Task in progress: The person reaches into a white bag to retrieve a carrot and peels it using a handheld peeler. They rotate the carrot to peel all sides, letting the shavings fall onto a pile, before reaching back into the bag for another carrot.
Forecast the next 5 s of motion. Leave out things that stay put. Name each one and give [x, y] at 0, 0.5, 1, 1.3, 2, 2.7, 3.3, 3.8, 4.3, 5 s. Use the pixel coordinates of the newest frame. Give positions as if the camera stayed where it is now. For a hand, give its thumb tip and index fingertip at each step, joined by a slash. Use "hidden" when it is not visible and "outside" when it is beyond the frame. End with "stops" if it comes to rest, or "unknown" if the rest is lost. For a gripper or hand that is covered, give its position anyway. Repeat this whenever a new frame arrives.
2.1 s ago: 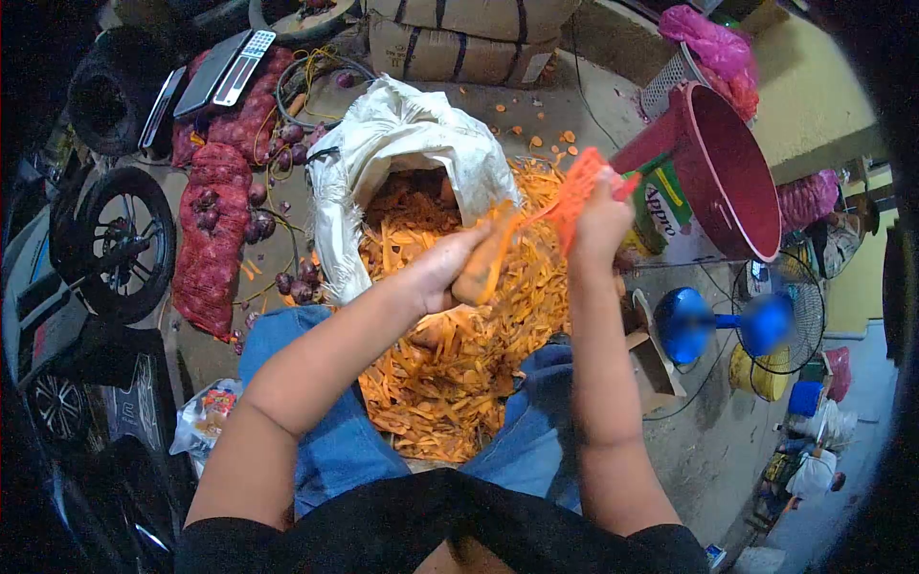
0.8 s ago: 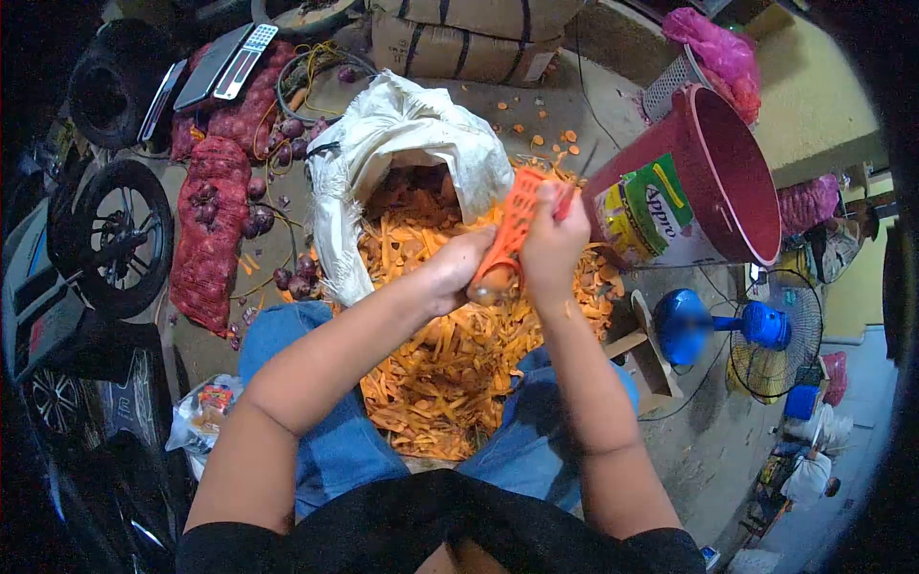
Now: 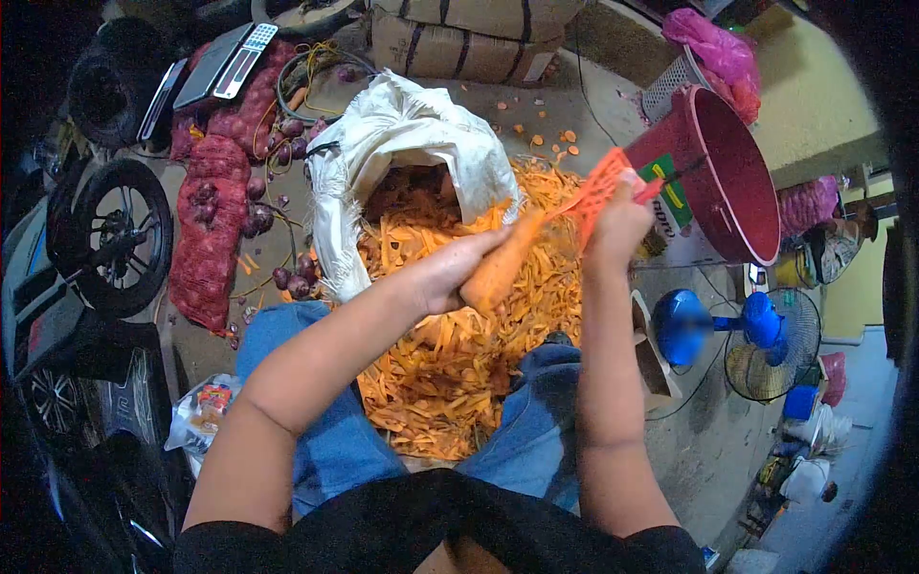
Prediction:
long tapered carrot: [503, 264] [509, 269] [518, 276] [491, 282] [499, 276] [518, 271] [507, 258] [514, 271] [529, 307] [506, 264]
orange plastic peeler: [592, 197] [597, 194] [615, 196] [505, 236] [548, 203] [612, 195] [611, 188] [622, 196] [629, 195] [606, 189]
red-handled knife: [663, 182] [661, 184] [675, 195] [564, 207] [613, 185] [673, 192] [689, 190] [688, 194] [690, 196] [677, 183]
left hand: [510, 236]/[528, 257] [508, 227]/[532, 252] [516, 249]/[532, 262] [492, 220]/[520, 232] [509, 237]/[527, 258] [514, 243]/[529, 257] [506, 231]/[523, 252] [512, 250]/[533, 270] [530, 272]/[539, 289] [503, 239]/[520, 260]
right hand: [624, 172]/[610, 178] [631, 173]/[617, 184] [646, 179]/[634, 186] [550, 189]/[543, 196] [594, 174]/[585, 181] [645, 176]/[630, 182] [650, 173]/[634, 177] [652, 180]/[640, 184] [663, 182]/[651, 182] [643, 174]/[630, 177]

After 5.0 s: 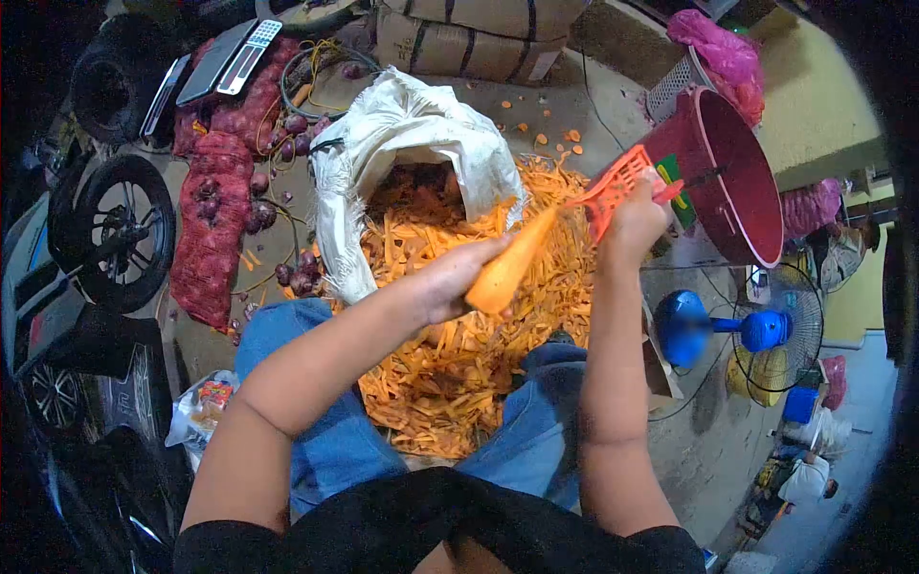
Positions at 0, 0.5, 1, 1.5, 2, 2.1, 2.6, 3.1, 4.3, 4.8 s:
long tapered carrot: [511, 263] [522, 277] [509, 279] [485, 199] [492, 193] [491, 186] [481, 192] [463, 190] [471, 214] [480, 222]
orange plastic peeler: [612, 189] [603, 192] [570, 198] [529, 254] [520, 272] [503, 278] [510, 254] [504, 241] [468, 307] [454, 311]
red-handled knife: [682, 184] [663, 185] [636, 179] [547, 206] [520, 212] [513, 218] [537, 176] [513, 187] hidden hidden
left hand: [508, 237]/[525, 258] [518, 245]/[534, 269] [513, 243]/[535, 261] [491, 222]/[478, 205] [512, 220]/[502, 200] [514, 211]/[507, 192] [489, 206]/[486, 179] [482, 196]/[472, 197] [506, 220]/[483, 187] [513, 219]/[495, 197]
right hand: [649, 175]/[636, 177] [637, 172]/[626, 174] [615, 166]/[603, 172] [536, 218]/[536, 217] [520, 235]/[511, 237] [494, 245]/[487, 244] [511, 198]/[508, 182] [514, 213]/[515, 207] [429, 258]/[427, 231] [422, 247]/[415, 234]

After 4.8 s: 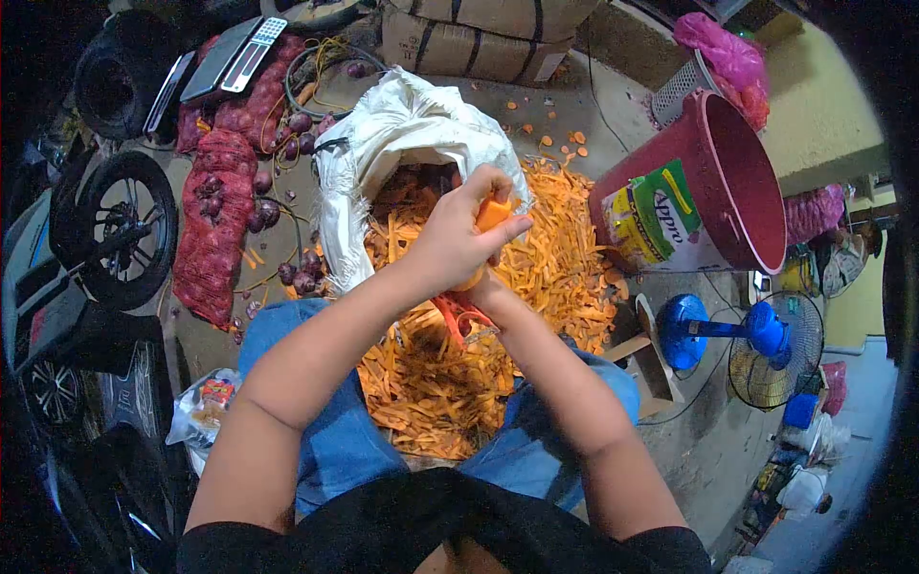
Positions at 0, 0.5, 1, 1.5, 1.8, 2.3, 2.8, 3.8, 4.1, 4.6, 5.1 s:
long tapered carrot: [487, 227] [492, 212] [474, 194] [485, 192] [506, 247] [458, 221] [723, 153] hidden hidden hidden hidden
orange plastic peeler: [459, 316] [514, 262] [507, 253] [506, 262] [500, 260] [489, 257] [721, 233] [577, 207] [566, 206] [559, 193] [556, 196]
red-handled knife: hidden [547, 181] [525, 201] [518, 205] [538, 208] [528, 183] [679, 203] [623, 161] [608, 161] [598, 150] [594, 155]
white woven sack: [414, 148] [414, 148] [414, 148] [414, 148] [414, 148] [414, 148] [414, 148] [414, 148] [414, 148] [421, 126] [422, 134]
left hand: [520, 225]/[503, 202] [485, 210]/[475, 174] [469, 227]/[472, 202] [482, 220]/[478, 194] [504, 270]/[512, 236] [429, 239]/[428, 213] [437, 208]/[429, 179] [403, 193]/[398, 189] [408, 176]/[405, 172] [407, 109]/[404, 104] [442, 162]/[438, 162]
right hand: [428, 251]/[421, 237] [521, 186]/[490, 192] [515, 212]/[519, 212] [514, 218]/[521, 220] [529, 228]/[533, 235] [491, 201]/[477, 202] [739, 211]/[731, 189] [592, 167]/[585, 172] [579, 170]/[575, 175] [571, 160]/[572, 167] [566, 162]/[564, 166]

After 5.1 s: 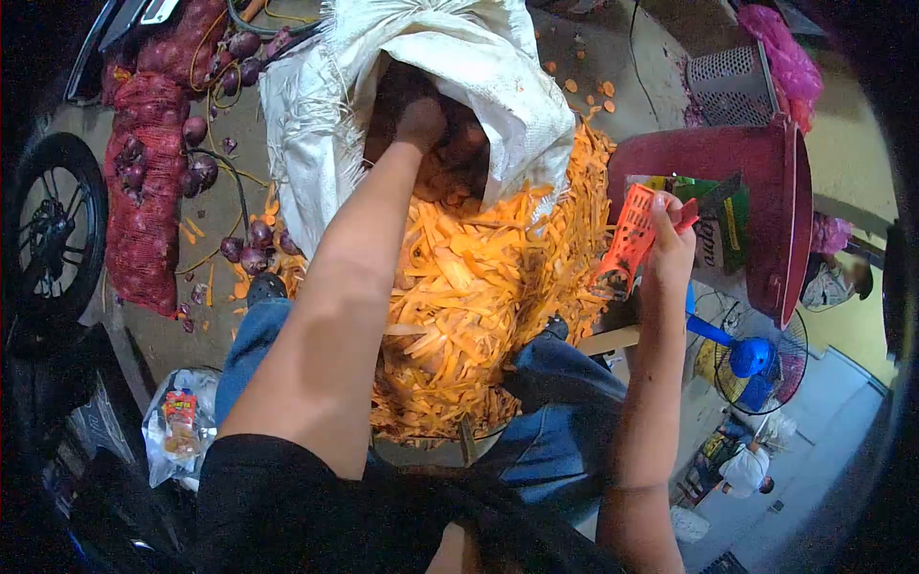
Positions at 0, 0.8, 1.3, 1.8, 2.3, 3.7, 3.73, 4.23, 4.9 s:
thick cracked carrot: hidden hidden hidden hidden [541, 430] [591, 439] [584, 432] [550, 416] [491, 441]
orange plastic peeler: [630, 240] [624, 254] [629, 290] [659, 311] [647, 398] [708, 337] [704, 341] [580, 415] [467, 358]
red-handled knife: [701, 205] [689, 219] [686, 254] [719, 277] [740, 361] [771, 342] [769, 338] [690, 355] hidden
left hand: [441, 106]/[434, 103] [465, 110]/[455, 103] [474, 110]/[465, 104] [432, 123]/[447, 132] [511, 443]/[565, 409] [619, 465]/[600, 400] [607, 462]/[592, 391] [542, 465]/[546, 375] [495, 401]/[538, 414]
right hand: [659, 196]/[651, 196] [655, 212]/[646, 214] [653, 252]/[647, 257] [696, 272]/[680, 276] [706, 360]/[674, 380] [755, 323]/[741, 314] [751, 323]/[735, 312] [640, 358]/[607, 352] [457, 343]/[464, 333]

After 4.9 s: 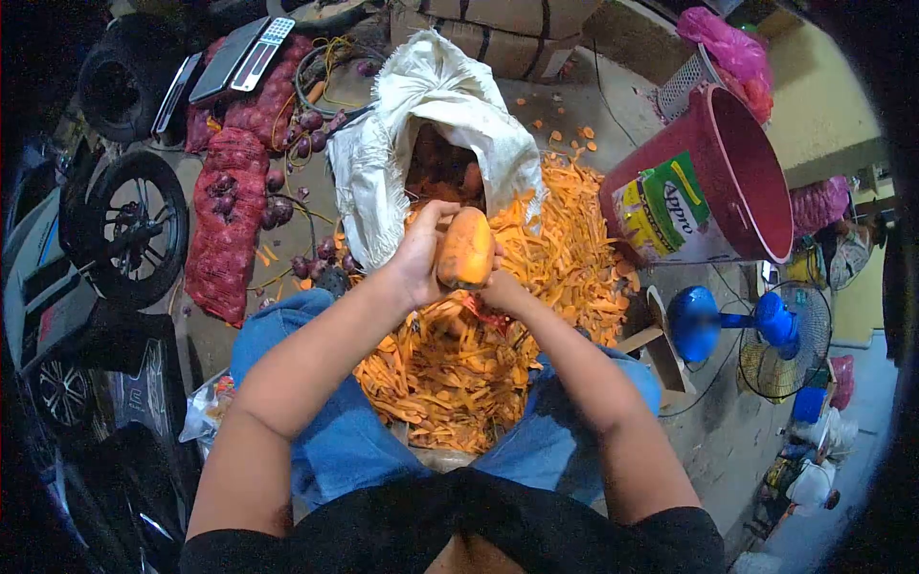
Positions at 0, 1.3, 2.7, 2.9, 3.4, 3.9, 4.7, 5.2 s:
thick cracked carrot: [465, 250] [506, 271] [509, 265] [524, 283] [516, 267] [516, 264] [527, 268] [517, 265]
orange plastic peeler: [481, 309] [520, 232] [541, 220] [583, 200] [536, 228] [537, 229] [596, 197] [538, 225]
red-handled knife: hidden [589, 189] [616, 182] [648, 179] [603, 189] [605, 193] [655, 185] [611, 184]
left hand: [456, 201]/[491, 231] [505, 223]/[529, 243] [502, 220]/[533, 239] [523, 239]/[540, 256] [511, 221]/[535, 239] [511, 219]/[533, 233] [522, 222]/[534, 235] [511, 218]/[535, 240]
right hand: [471, 293]/[477, 288] [568, 180]/[560, 188] [594, 177]/[580, 182] [616, 171]/[609, 176] [575, 181]/[571, 183] [579, 184]/[572, 186] [622, 174]/[615, 180] [578, 181]/[570, 187]

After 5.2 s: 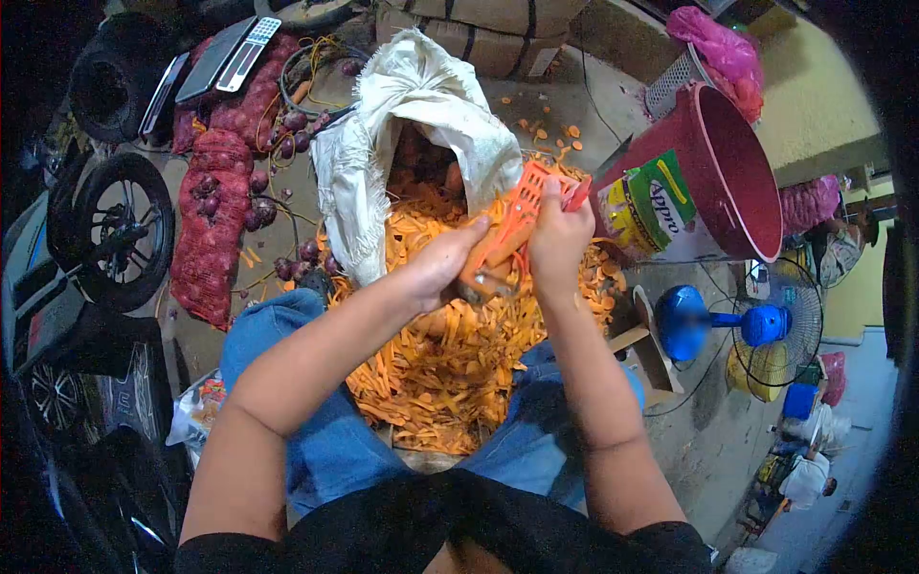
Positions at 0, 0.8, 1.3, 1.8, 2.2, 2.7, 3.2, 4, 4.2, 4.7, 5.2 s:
thick cracked carrot: [492, 267] [490, 277] [489, 242] [486, 253] [484, 265] [483, 274] [485, 272] [478, 257] [491, 278] [488, 273] [487, 271]
orange plastic peeler: [514, 225] [605, 194] [596, 203] [566, 208] [507, 223] [497, 227] [503, 228] [556, 202] [512, 227] [522, 215] [507, 224]
red-handled knife: [590, 182] [674, 185] [674, 178] [644, 173] [579, 184] [565, 186] [578, 186] [640, 173] [589, 184] [599, 176] [581, 183]
left hand: [486, 219]/[511, 241] [497, 244]/[514, 254] [501, 285]/[497, 223] [477, 206]/[507, 229] [476, 215]/[501, 234] [467, 218]/[497, 237] [480, 213]/[507, 234] [481, 219]/[508, 244] [480, 216]/[509, 239] [484, 217]/[512, 244] [480, 208]/[513, 233]
right hand: [555, 180]/[547, 186] [634, 174]/[623, 178] [631, 169]/[623, 170] [602, 169]/[591, 168] [553, 175]/[548, 179] [545, 177]/[541, 180] [557, 174]/[548, 182] [596, 171]/[584, 179] [567, 175]/[558, 182] [575, 170]/[567, 174] [549, 176]/[542, 182]

